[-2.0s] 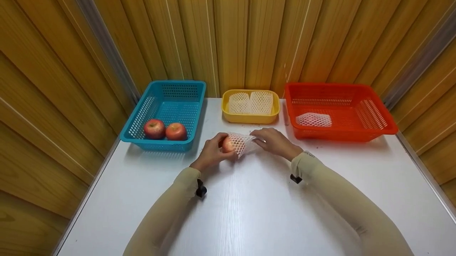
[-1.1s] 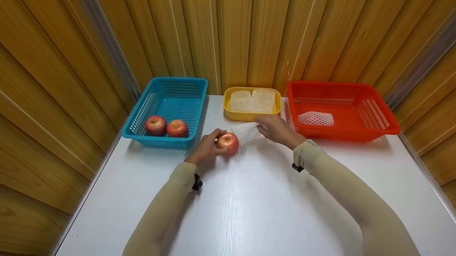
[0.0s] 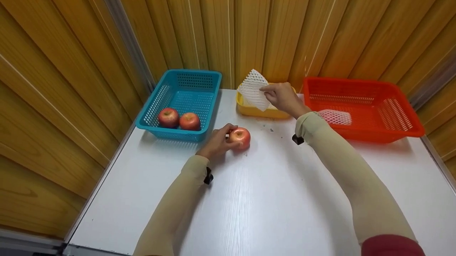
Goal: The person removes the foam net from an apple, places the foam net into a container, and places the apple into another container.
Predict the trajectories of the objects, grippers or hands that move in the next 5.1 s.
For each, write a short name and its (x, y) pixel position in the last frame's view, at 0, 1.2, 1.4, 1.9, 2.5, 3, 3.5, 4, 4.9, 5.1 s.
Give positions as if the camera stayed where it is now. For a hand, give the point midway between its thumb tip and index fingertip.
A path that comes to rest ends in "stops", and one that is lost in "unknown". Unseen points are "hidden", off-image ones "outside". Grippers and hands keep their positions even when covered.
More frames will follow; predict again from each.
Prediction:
red apple: (240, 139) (240, 139) (240, 138) (240, 138) (240, 139) (241, 138) (241, 139) (241, 138) (241, 131) (238, 128)
left hand: (244, 138) (244, 138) (244, 138) (245, 138) (244, 139) (244, 139) (245, 139) (249, 138) (253, 133) (248, 131)
right hand: (266, 95) (261, 100) (261, 101) (258, 99) (248, 104) (247, 109) (248, 108) (250, 106) (250, 110) (249, 111)

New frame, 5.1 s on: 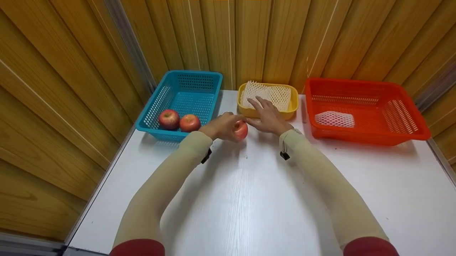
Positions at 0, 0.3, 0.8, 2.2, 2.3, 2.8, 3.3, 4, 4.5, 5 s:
red apple: (238, 130) (233, 122) (222, 104) (193, 89) (192, 89) (188, 92) (188, 94) (195, 97) (198, 103) (198, 107)
left hand: (248, 133) (244, 126) (233, 108) (202, 90) (201, 90) (197, 94) (197, 96) (201, 100) (204, 104) (205, 108)
right hand: (250, 112) (250, 114) (246, 115) (220, 113) (218, 114) (207, 119) stops

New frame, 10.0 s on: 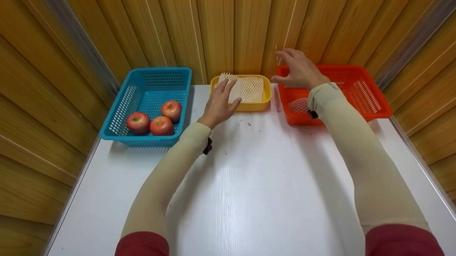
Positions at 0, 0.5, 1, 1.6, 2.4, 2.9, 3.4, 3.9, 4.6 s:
left hand: (242, 92) (261, 97) (280, 102) (293, 107) (297, 109) stops
right hand: (277, 68) (291, 74) (293, 82) (296, 85) (298, 89) (296, 95) (299, 103) stops

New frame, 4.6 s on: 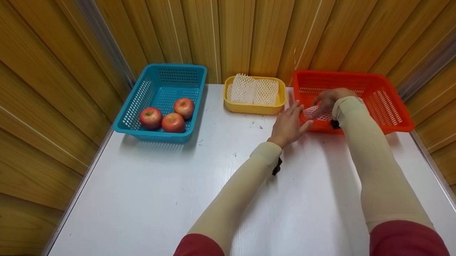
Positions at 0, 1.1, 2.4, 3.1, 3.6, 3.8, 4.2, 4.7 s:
apple wrapped in white foam net: (319, 112) (320, 113) (326, 108) (326, 104) (326, 103) (327, 102) (327, 101) (328, 98)
left hand: (312, 116) (312, 116) (312, 116) (302, 115) (290, 116) (283, 116) (266, 111) (256, 110)
right hand: (315, 110) (315, 112) (321, 107) (322, 102) (323, 101) (324, 100) stops

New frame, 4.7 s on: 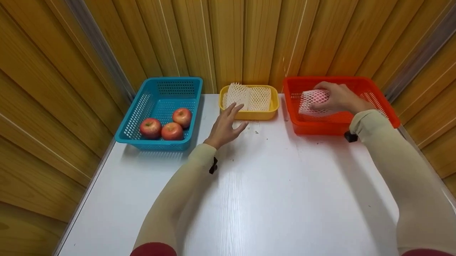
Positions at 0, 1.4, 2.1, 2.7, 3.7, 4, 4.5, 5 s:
apple wrapped in white foam net: (316, 102) (301, 97) (287, 98) (272, 102) (257, 111) (254, 116) (250, 120) (247, 123)
left hand: (250, 116) (235, 115) (232, 117) (231, 118) (230, 119) (230, 120) stops
right hand: (315, 101) (301, 96) (285, 99) (271, 103) (256, 112) (253, 115) (249, 120) (246, 123)

